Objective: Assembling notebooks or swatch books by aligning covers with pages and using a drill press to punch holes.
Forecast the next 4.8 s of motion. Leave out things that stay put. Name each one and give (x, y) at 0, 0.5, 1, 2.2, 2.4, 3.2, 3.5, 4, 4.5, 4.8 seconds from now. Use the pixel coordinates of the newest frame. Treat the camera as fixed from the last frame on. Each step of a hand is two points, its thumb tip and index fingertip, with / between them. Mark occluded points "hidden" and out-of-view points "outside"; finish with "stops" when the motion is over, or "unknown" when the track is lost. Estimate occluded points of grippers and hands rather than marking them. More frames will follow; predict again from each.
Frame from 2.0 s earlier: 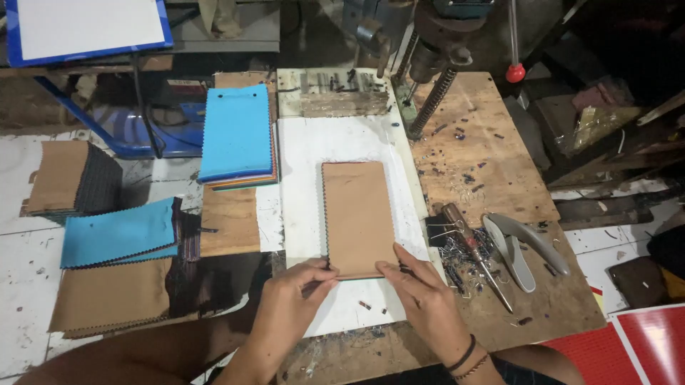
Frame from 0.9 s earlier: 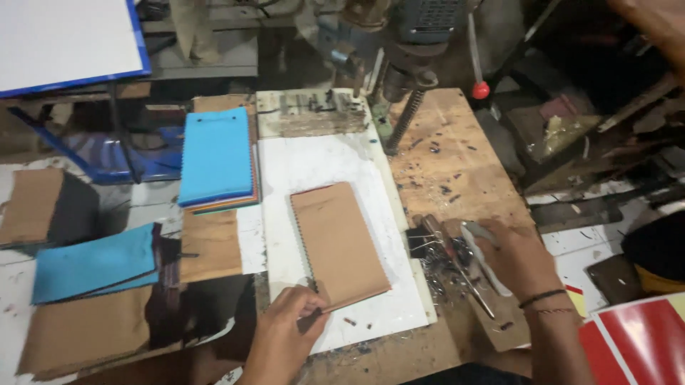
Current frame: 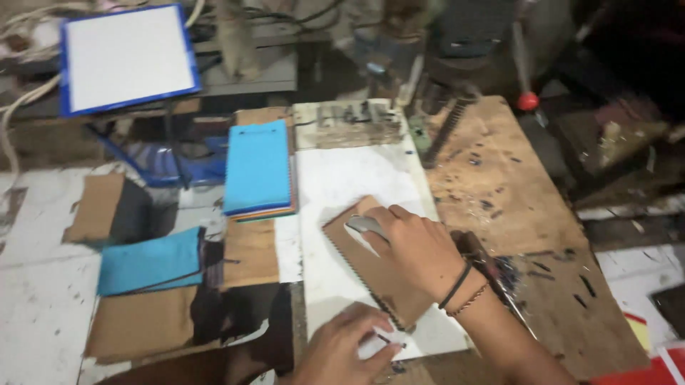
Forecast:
tan-topped fabric swatch stack: (377, 267) (390, 273) (388, 268) (397, 250) (394, 251) (390, 248) (376, 254) (373, 235) stops
grey plier stapler: (366, 230) (355, 240) (349, 237) (353, 250) (415, 235) (520, 258) stops
left hand: (397, 346)/(387, 331) (326, 226)/(332, 221) (323, 228)/(324, 225) (331, 225)/(330, 221) (330, 226)/(327, 220) (340, 259)/(340, 232) (367, 355)/(364, 317) (356, 339)/(358, 319) (287, 364)/(293, 336) (153, 370)/(162, 351)
right hand: (367, 236)/(371, 216) (354, 247)/(347, 223) (349, 245)/(347, 223) (346, 243)/(345, 220) (427, 215)/(431, 198) (442, 262)/(433, 243) (409, 306)/(408, 290) (392, 358)/(385, 339) unknown

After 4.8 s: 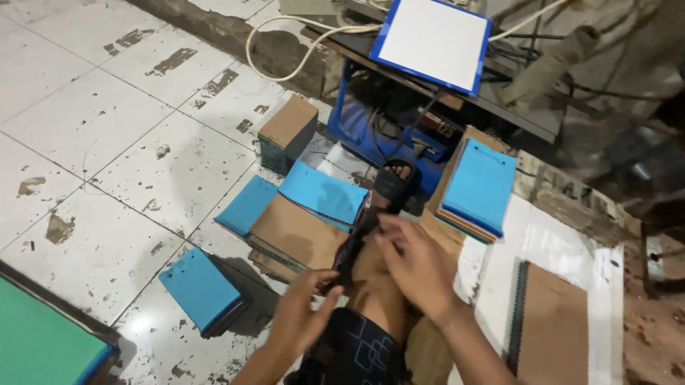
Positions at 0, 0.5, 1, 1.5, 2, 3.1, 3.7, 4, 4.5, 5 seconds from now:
blue-topped multicolour fabric swatch stack: (323, 194) (323, 194) (317, 190) (315, 188) (337, 157) (682, 373) (593, 350) (572, 346) (596, 359) (585, 346)
left hand: (342, 288)/(341, 276) (313, 273)/(305, 251) (312, 277)/(304, 252) (313, 278)/(306, 253) (302, 229)/(294, 200) outside/(558, 345) (604, 380)/(571, 369) (562, 361)/(520, 363) (584, 379)/outside (568, 372)/outside
right hand: (381, 237)/(380, 220) (370, 197)/(370, 205) (349, 196)/(353, 200) (342, 191)/(354, 200) (347, 140)/(355, 142) outside (624, 297)/(597, 280) (605, 296)/(594, 272) (619, 307)/(607, 278) (604, 297)/(598, 270)

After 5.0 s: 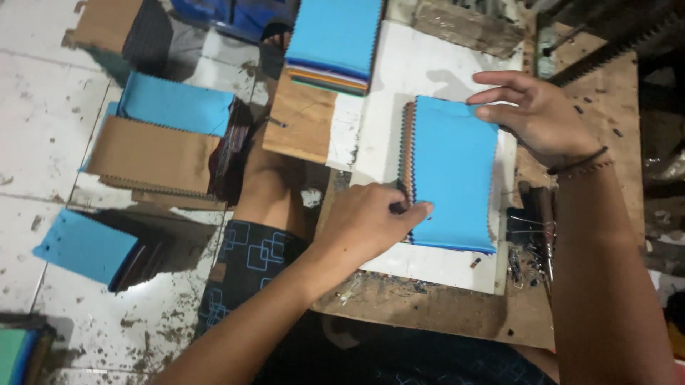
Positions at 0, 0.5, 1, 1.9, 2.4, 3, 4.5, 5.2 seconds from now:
blue-topped multicolour fabric swatch stack: (454, 173) (450, 175) (450, 174) (468, 174) (481, 176) (490, 177) (477, 177) (477, 177)
left hand: (433, 206)/(392, 237) (429, 212)/(400, 228) (429, 211)/(404, 227) (427, 250)/(431, 223) (445, 250)/(444, 241) (446, 233)/(449, 226) (432, 244)/(437, 232) (429, 233)/(429, 230)
right hand: (478, 112)/(474, 82) (481, 114)/(476, 82) (474, 115)/(470, 86) (510, 251)/(496, 222) (503, 264)/(510, 250) (511, 250)/(519, 238) (499, 263)/(502, 246) (507, 252)/(502, 252)

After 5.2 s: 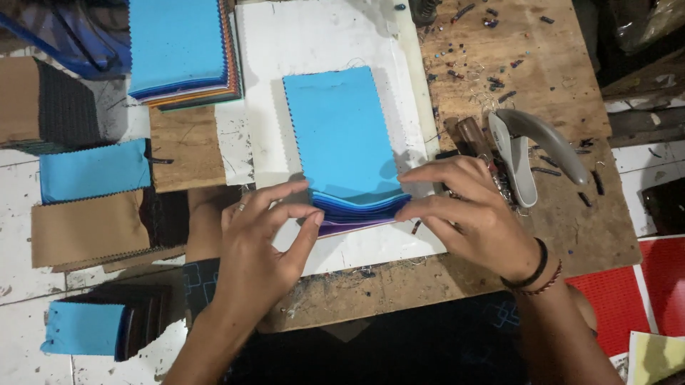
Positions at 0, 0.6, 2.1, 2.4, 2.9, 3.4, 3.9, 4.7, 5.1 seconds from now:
blue-topped multicolour fabric swatch stack: (342, 147) (340, 146) (342, 148) (341, 150) (340, 153) (318, 153) (330, 152) (337, 159) (336, 159)
left hand: (319, 223)/(318, 219) (314, 224)/(323, 226) (329, 241)/(331, 222) (328, 242)/(329, 223) (321, 245)/(323, 225) (267, 162)/(245, 118) (289, 136)/(269, 96) (326, 250)/(322, 225) (324, 247)/(321, 226)
right hand: (412, 211)/(401, 215) (395, 224)/(392, 205) (418, 223)/(402, 200) (408, 233)/(398, 210) (404, 234)/(396, 214) (397, 117)/(389, 96) (362, 115)/(373, 78) (379, 243)/(380, 210) (378, 241)/(381, 212)

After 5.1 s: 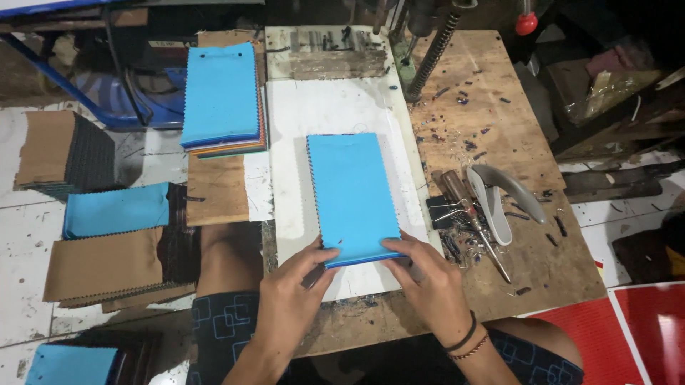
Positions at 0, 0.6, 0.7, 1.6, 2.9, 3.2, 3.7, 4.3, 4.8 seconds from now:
left hand: (338, 272)/(337, 252) (335, 278)/(326, 241) (330, 280)/(314, 250) (326, 277)/(326, 258) (323, 275)/(325, 264) (327, 271)/(329, 260) (329, 268)/(331, 262) (338, 247)/(333, 269) (337, 247)/(336, 270)
right hand: (384, 267)/(387, 241) (384, 269)/(383, 236) (377, 267)/(377, 237) (366, 249)/(362, 232) (356, 249)/(351, 226) (360, 247)/(352, 220) (358, 243)/(353, 216) (378, 262)/(376, 231) (459, 208)/(474, 194)

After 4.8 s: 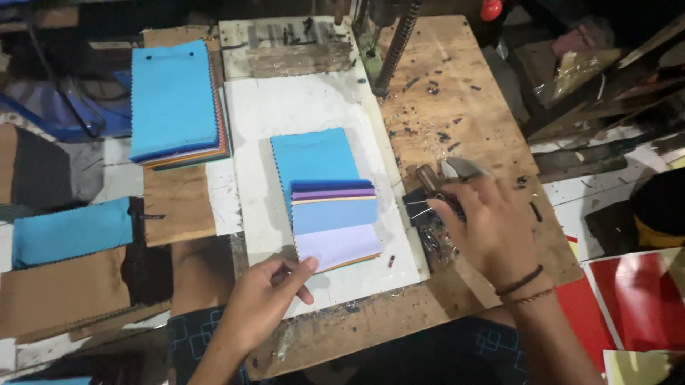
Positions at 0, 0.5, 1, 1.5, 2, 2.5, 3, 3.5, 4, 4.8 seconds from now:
black binder clip: (418, 206) (341, 315) (326, 324) (327, 316) (315, 295) (316, 295) (319, 287) (346, 266) (355, 264) (348, 270)
left hand: (312, 261)/(314, 284) (326, 305)/(306, 271) (324, 314)/(300, 269) (300, 256)/(312, 267) (316, 256)/(292, 291) (310, 261)/(297, 287) (313, 259)/(292, 287) (313, 264)/(305, 284) (312, 263)/(302, 288) (315, 271)/(302, 282)
right hand: (437, 208)/(451, 192) (368, 299)/(377, 318) (338, 335)/(339, 344) (338, 328)/(340, 346) (323, 310)/(333, 333) (326, 305)/(337, 337) (331, 295)/(336, 329) (360, 267)/(353, 300) (362, 267)/(355, 302) (358, 269)/(341, 299)

